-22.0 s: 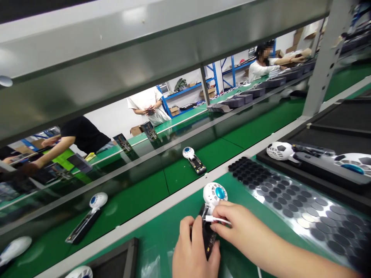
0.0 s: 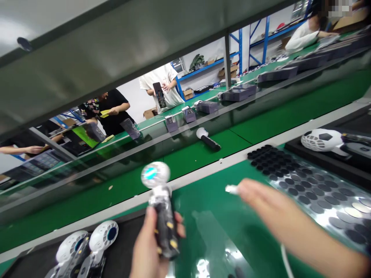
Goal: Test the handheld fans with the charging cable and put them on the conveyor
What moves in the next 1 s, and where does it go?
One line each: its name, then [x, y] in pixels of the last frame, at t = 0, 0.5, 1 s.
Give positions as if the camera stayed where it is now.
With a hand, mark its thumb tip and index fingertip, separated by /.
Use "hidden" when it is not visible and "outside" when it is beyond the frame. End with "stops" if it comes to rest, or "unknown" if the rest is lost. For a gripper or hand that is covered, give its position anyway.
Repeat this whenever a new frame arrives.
white charging cable: [233, 189] [218, 247] [220, 224]
handheld fan with white head: [162, 208] [158, 159] [158, 159]
handheld fan with white head: [160, 224] [160, 224] [167, 218]
left hand: [158, 209]/[174, 214] [155, 154]/[155, 154] [177, 240]/[168, 219]
right hand: [233, 193]/[243, 212] [217, 247]/[211, 252] [213, 225]/[201, 222]

